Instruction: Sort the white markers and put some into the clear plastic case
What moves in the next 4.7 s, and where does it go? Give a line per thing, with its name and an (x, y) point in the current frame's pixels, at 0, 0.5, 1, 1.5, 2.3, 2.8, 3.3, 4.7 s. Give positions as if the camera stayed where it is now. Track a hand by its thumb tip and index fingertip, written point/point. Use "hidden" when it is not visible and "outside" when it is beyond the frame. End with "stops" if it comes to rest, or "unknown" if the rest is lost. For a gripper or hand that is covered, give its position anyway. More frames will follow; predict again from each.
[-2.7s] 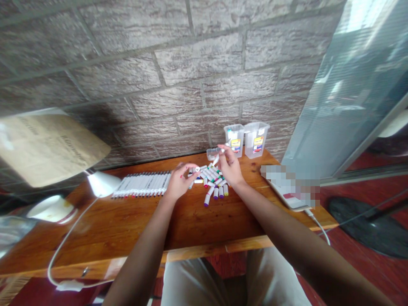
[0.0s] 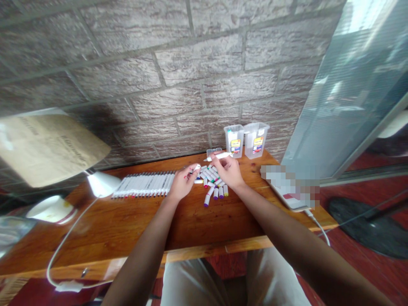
white marker cap with yellow end: (196, 168) (195, 170) (196, 169) (198, 172) (197, 173) (199, 175) (193, 177) (188, 165)
left hand: (199, 171)/(201, 167) (199, 171)/(201, 167) (200, 172)/(201, 168) (202, 175)/(200, 172) (199, 174)/(202, 172) (200, 177)/(203, 174) (200, 177)/(202, 178) (189, 163)/(185, 159)
right hand: (212, 157)/(210, 160) (207, 162)/(206, 163) (213, 156)/(212, 159) (215, 154)/(217, 165) (218, 152)/(215, 151) (218, 152)/(216, 152) (218, 152)/(216, 153) (217, 152)/(214, 161)

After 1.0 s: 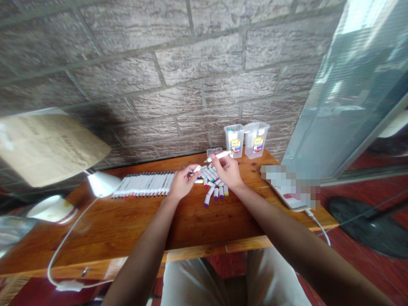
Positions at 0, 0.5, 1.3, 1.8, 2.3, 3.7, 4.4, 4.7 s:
white marker cap with yellow end: (196, 169) (198, 172) (197, 173) (198, 175) (193, 177) (188, 164) (197, 166) (198, 167)
left hand: (200, 172)/(201, 168) (202, 174)/(200, 172) (199, 174)/(202, 172) (200, 177)/(203, 174) (200, 176)/(202, 178) (189, 162)/(185, 158) (197, 168)/(195, 165) (198, 170)/(196, 165)
right hand: (213, 156)/(212, 158) (215, 154)/(217, 165) (218, 152)/(215, 151) (218, 152)/(216, 152) (218, 152)/(216, 153) (217, 151)/(214, 161) (220, 146)/(216, 159) (218, 148)/(216, 161)

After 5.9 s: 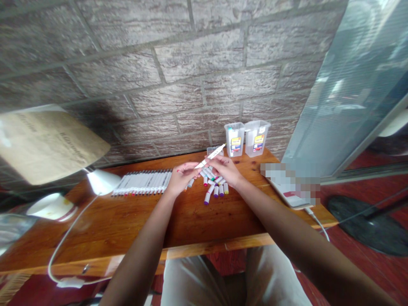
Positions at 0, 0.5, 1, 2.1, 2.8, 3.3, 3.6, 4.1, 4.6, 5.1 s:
white marker with yellow tip: (212, 156) (214, 158) (217, 155) (212, 151) (213, 156) (201, 164) (198, 172) (187, 172) stops
white marker cap with yellow end: (200, 166) (201, 166) (205, 165) hidden hidden hidden (204, 186) (185, 186) stops
left hand: (203, 170)/(200, 165) (204, 171)/(201, 167) (200, 166)/(199, 165) (198, 165)/(198, 167) (198, 164)/(198, 167) (199, 165)/(201, 167) (195, 163)/(194, 169) (190, 158)/(189, 166) (195, 161)/(195, 167) (190, 158)/(191, 164)
right hand: (206, 160)/(205, 162) (201, 169)/(201, 167) (205, 162)/(208, 166) (212, 154)/(207, 154) (211, 155)/(209, 160) (199, 167)/(202, 177) (201, 171)/(202, 176) (221, 182)/(219, 183) (217, 182)/(211, 179) (207, 201)/(204, 194)

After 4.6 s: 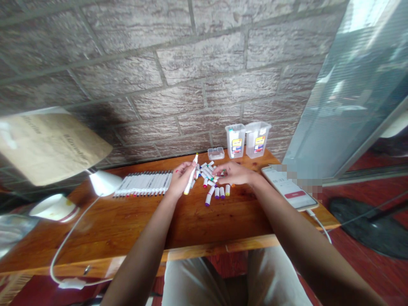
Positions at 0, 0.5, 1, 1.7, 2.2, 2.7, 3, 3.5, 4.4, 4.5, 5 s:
white marker with yellow tip: (191, 174) (189, 173) (189, 173) (189, 173) (189, 173) (192, 173) (193, 174) (198, 170) (199, 173) (200, 172) (201, 169)
white marker cap with yellow end: hidden (213, 185) (216, 172) (212, 180) (212, 174) (215, 165) (214, 161) (215, 158) (215, 159) (216, 158) (212, 159)
left hand: (197, 162)/(196, 169) (192, 159)/(192, 166) (193, 160)/(193, 167) (195, 160)/(193, 167) (194, 160)/(193, 168) (196, 163)/(196, 167) (199, 165)/(199, 168) (205, 171)/(203, 171) stops
right hand: (218, 183)/(212, 180) (209, 202)/(205, 195) (206, 178)/(206, 178) (205, 186)/(205, 186) (204, 176)/(200, 175) (209, 166)/(207, 166) (209, 160)/(214, 172) (215, 153)/(215, 156) (208, 160)/(210, 160) (209, 159)/(211, 159) (213, 156)/(211, 161)

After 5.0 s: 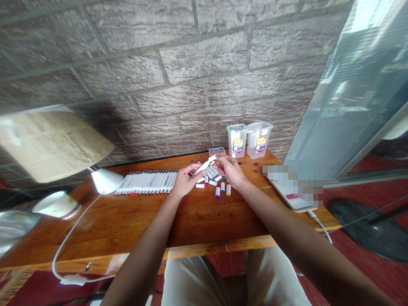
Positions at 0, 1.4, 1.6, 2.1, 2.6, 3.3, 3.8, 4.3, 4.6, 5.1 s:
white marker with yellow tip: (202, 168) (204, 167) (209, 160) (215, 159) (217, 166) (233, 165) (226, 170) (222, 169) (221, 169) (221, 163)
white marker cap with yellow end: hidden hidden hidden hidden (205, 175) (221, 178) (217, 185) (214, 185) (210, 182) (211, 174)
white marker cap with yellow end: (213, 158) (214, 159) (221, 150) (225, 148) (229, 156) (245, 153) (235, 156) (231, 155) stops
left hand: (206, 172)/(205, 168) (206, 172)/(204, 166) (205, 170)/(204, 166) (208, 174)/(207, 170) (211, 179)/(209, 174) (206, 173)/(205, 181) (205, 172)/(203, 180) (206, 172)/(204, 180) (209, 175)/(210, 179) (213, 179)/(211, 180)
right hand: (215, 155)/(212, 160) (205, 167)/(207, 169) (211, 158)/(214, 161) (224, 144)/(218, 154) (237, 145)/(217, 152) (248, 145)/(239, 153) (239, 146)/(231, 161) (235, 147)/(226, 159) (235, 145)/(228, 159) (236, 143)/(227, 158)

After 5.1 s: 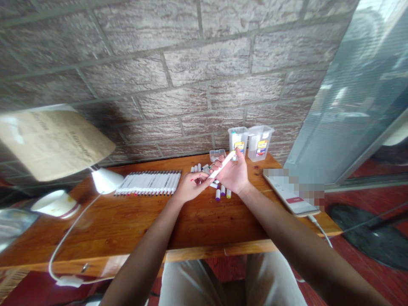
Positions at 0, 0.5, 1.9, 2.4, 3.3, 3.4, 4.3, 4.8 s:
white marker with yellow tip: (222, 166) (224, 169) (203, 169) (202, 170) stops
white marker cap with yellow end: (231, 155) (234, 158) (213, 164) (211, 166) (214, 165) (213, 167) (209, 167) (209, 168)
left hand: (213, 181)/(211, 182) (216, 186)/(212, 185) (205, 173)/(205, 170) stops
right hand: (237, 146)/(228, 160) (239, 147)/(230, 164) (214, 157)/(215, 166) (212, 160)/(211, 162) (215, 157)/(218, 169) (214, 158)/(218, 171) (209, 162)/(213, 170) (210, 162)/(213, 170)

